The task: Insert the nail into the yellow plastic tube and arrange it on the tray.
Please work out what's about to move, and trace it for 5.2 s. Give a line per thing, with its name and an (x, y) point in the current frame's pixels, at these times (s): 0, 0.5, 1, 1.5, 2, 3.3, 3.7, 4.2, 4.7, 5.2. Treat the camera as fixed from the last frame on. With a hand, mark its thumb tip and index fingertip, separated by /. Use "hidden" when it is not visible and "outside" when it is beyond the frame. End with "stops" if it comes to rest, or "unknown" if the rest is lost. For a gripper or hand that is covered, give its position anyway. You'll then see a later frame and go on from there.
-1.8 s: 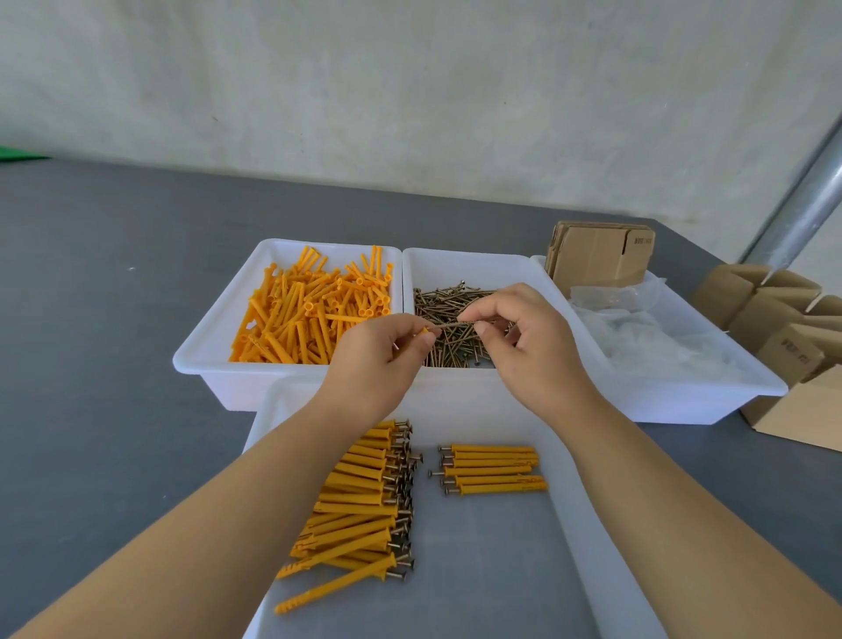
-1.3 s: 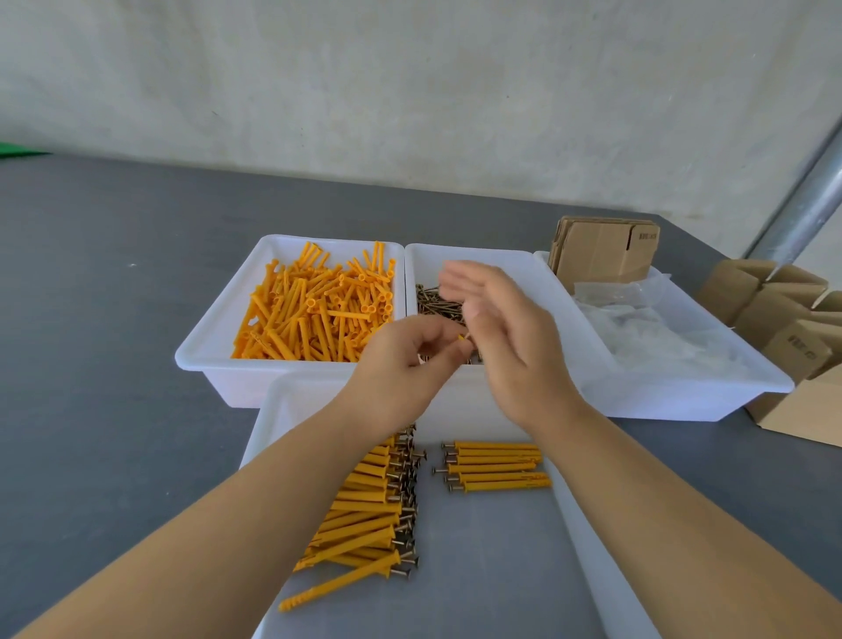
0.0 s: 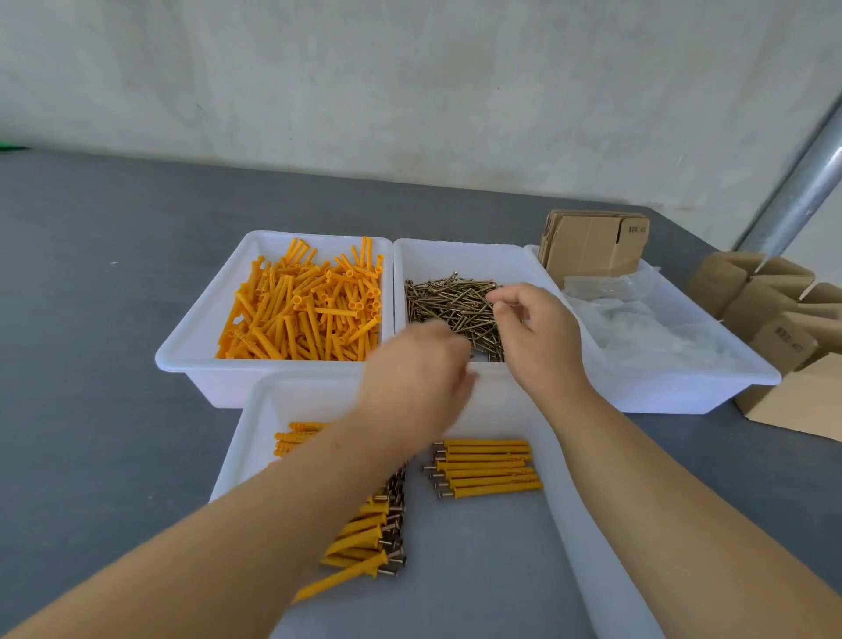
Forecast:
yellow plastic tube: hidden hidden (333, 295) (397, 331) (466, 368) (512, 506) (502, 504) stops
metal nail: hidden hidden hidden (471, 291) (491, 332) hidden (448, 504) stops
yellow plastic tube: hidden hidden hidden hidden hidden hidden hidden hidden (335, 299) (416, 287)
left hand: (477, 362)/(457, 365) (347, 346)/(364, 352) (332, 309)/(330, 245) (416, 287)/(438, 288) (458, 361)/(462, 319) (487, 495)/(471, 482) (393, 307)/(393, 309) (357, 349)/(366, 348) (343, 322)/(339, 287) (405, 288)/(421, 289)
right hand: (503, 301)/(486, 291) (465, 366)/(452, 372) (451, 359)/(453, 355) (488, 288)/(481, 279) (516, 285)/(506, 282) (509, 298)/(491, 302) (480, 338)/(467, 337) (440, 370)/(434, 365) (454, 347)/(450, 350) (517, 285)/(501, 276)

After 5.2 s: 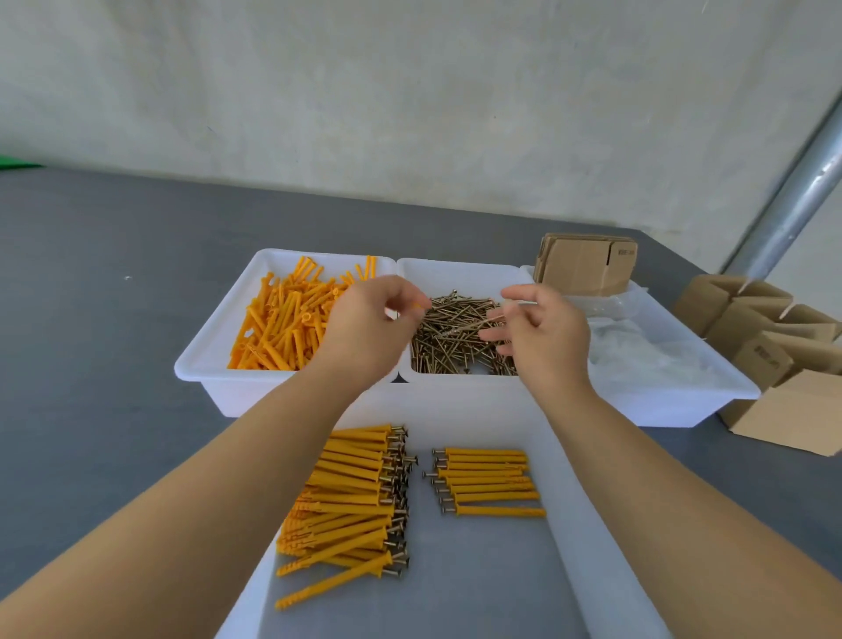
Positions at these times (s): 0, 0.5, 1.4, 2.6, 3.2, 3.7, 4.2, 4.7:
yellow plastic tube: (421, 304) (443, 381) (505, 482) (503, 514) stops
metal nail: (470, 325) (473, 355) (483, 439) (449, 519) stops
yellow plastic tube: hidden hidden hidden hidden hidden (342, 302) (392, 334) (452, 372)
metal nail: hidden hidden hidden hidden hidden hidden (468, 332) (471, 362)
left hand: (412, 305)/(426, 306) (455, 385)/(455, 362) (481, 438)/(489, 433) (333, 351)/(354, 352) (369, 361)/(366, 361) (343, 316)/(351, 292) (456, 352)/(464, 375) (460, 375)/(455, 388)
right hand: (514, 303)/(499, 295) (502, 316)/(476, 305) (526, 305)/(503, 297) (489, 338)/(473, 333) (429, 375)/(423, 374) (457, 358)/(449, 351) (501, 336)/(483, 326) (490, 353)/(470, 353)

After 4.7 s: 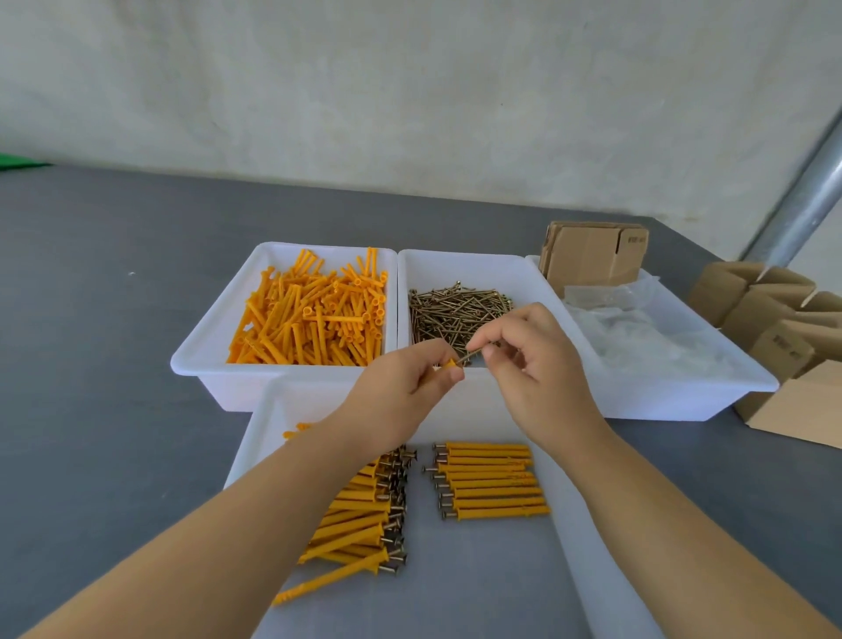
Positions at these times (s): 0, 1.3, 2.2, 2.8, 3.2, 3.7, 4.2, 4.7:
yellow plastic tube: (450, 365) (507, 528) stops
metal nail: (470, 354) (453, 537) stops
yellow plastic tube: hidden hidden hidden hidden (365, 309) (456, 389) (451, 399) (448, 375)
metal nail: hidden hidden hidden hidden (450, 334) (461, 347) (473, 360) (486, 373)
left hand: (457, 367)/(453, 381) (504, 498)/(476, 491) (361, 350)/(371, 354) (375, 345)/(368, 328) (372, 304)/(381, 299) (437, 328)/(456, 343) (458, 385)/(448, 343) (452, 379)/(464, 331)
right hand: (489, 344)/(467, 344) (514, 320)/(492, 312) (449, 354)/(446, 353) (445, 339)/(437, 332) (479, 296)/(461, 301) (493, 351)/(469, 335) (480, 365)/(458, 343) (472, 374)/(467, 369)

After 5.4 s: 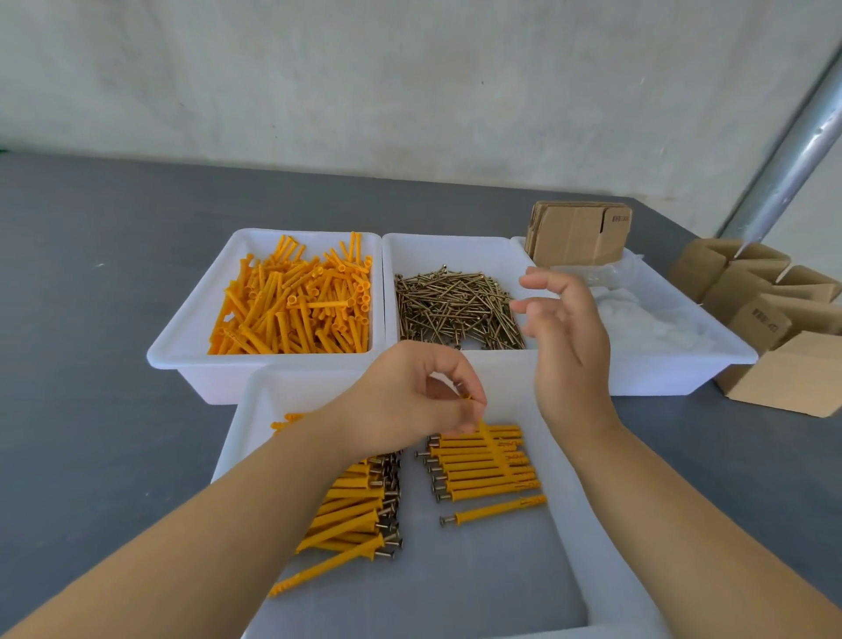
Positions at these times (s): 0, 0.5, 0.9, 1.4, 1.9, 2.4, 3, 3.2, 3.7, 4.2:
yellow plastic tube: (493, 445) (528, 541) (513, 501) (501, 507) stops
metal nail: (464, 393) (458, 441) (454, 478) (448, 521) stops
yellow plastic tube: hidden hidden hidden hidden hidden hidden (375, 348) (416, 409) (443, 423) (486, 410)
metal nail: hidden hidden hidden hidden hidden hidden (480, 317) (484, 330) (474, 344) hidden
left hand: (476, 408)/(476, 405) (479, 504)/(483, 511) (471, 486)/(473, 486) (347, 304)/(365, 303) (346, 347)/(356, 354) (332, 319)/(328, 312) (391, 289)/(414, 289) (444, 353)/(461, 358) (468, 369)/(474, 340) (471, 410)/(475, 400)
right hand: (536, 305)/(518, 281) (521, 307)/(511, 288) (517, 309)/(502, 289) (502, 314)/(490, 297) (465, 315)/(437, 322) (428, 336)/(426, 338) (487, 295)/(494, 269) (498, 297)/(506, 283) (482, 316)/(482, 307) (534, 290)/(515, 288)

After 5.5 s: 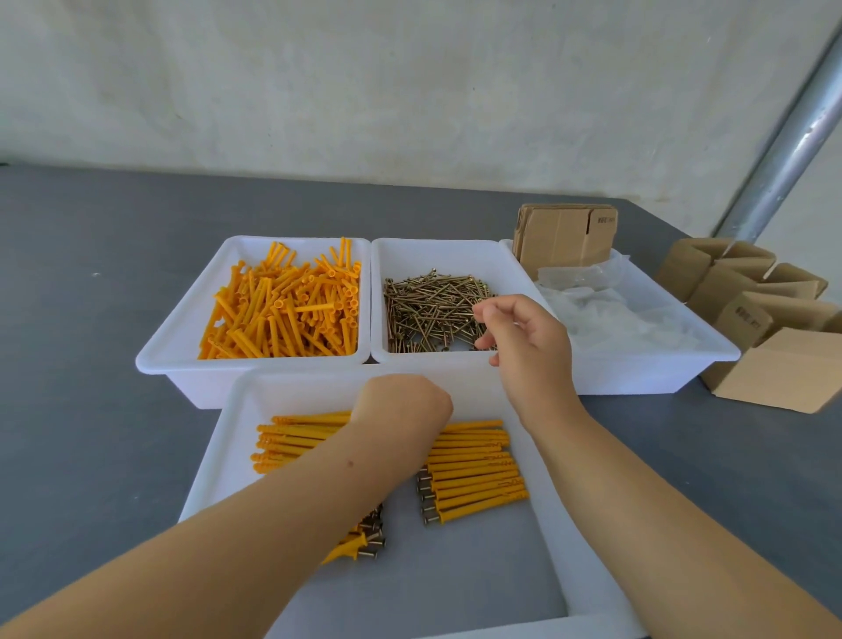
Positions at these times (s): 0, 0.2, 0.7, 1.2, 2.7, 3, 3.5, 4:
yellow plastic tube: hidden hidden hidden hidden hidden (424, 354) (432, 365) (449, 431)
metal nail: hidden hidden hidden hidden (444, 305) (449, 347) (451, 358) (451, 363)
left hand: (402, 431)/(415, 409) (400, 437)/(419, 415) (406, 429)/(422, 405) (324, 336)/(343, 343) (417, 328)/(431, 327) (437, 363)/(436, 346) (437, 365)/(441, 354) (456, 375)/(463, 354)
right hand: (489, 306)/(473, 307) (490, 307)/(474, 307) (492, 309)/(473, 307) (458, 325)/(437, 320) (469, 304)/(446, 292) (476, 336)/(450, 336) (478, 341)/(453, 347) (503, 296)/(484, 274)

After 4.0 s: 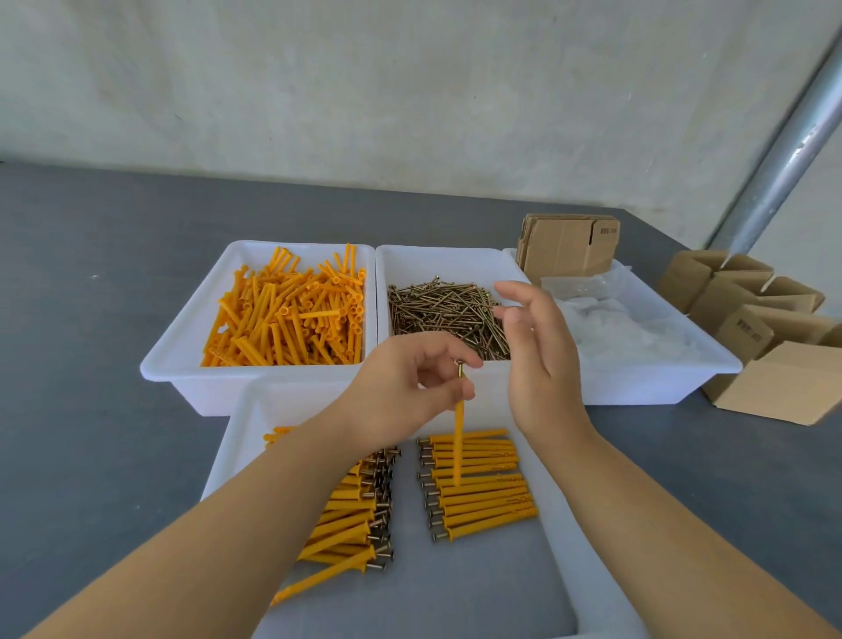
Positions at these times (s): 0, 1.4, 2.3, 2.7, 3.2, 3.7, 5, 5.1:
yellow plastic tube: (458, 441) (483, 465) stops
metal nail: (460, 373) (431, 453) stops
left hand: (467, 386)/(474, 365) (353, 337)/(335, 374) (324, 299)/(327, 286) (351, 282)/(344, 273) (340, 317)/(335, 328) (311, 292)/(306, 314) (452, 370)/(469, 394) (450, 360)/(467, 380)
right hand: (515, 308)/(496, 285) (441, 359)/(433, 366) (429, 364)/(446, 365) (421, 343)/(428, 365) (427, 358)/(438, 378) (426, 348)/(429, 351) (480, 299)/(483, 297) (461, 306)/(458, 323)

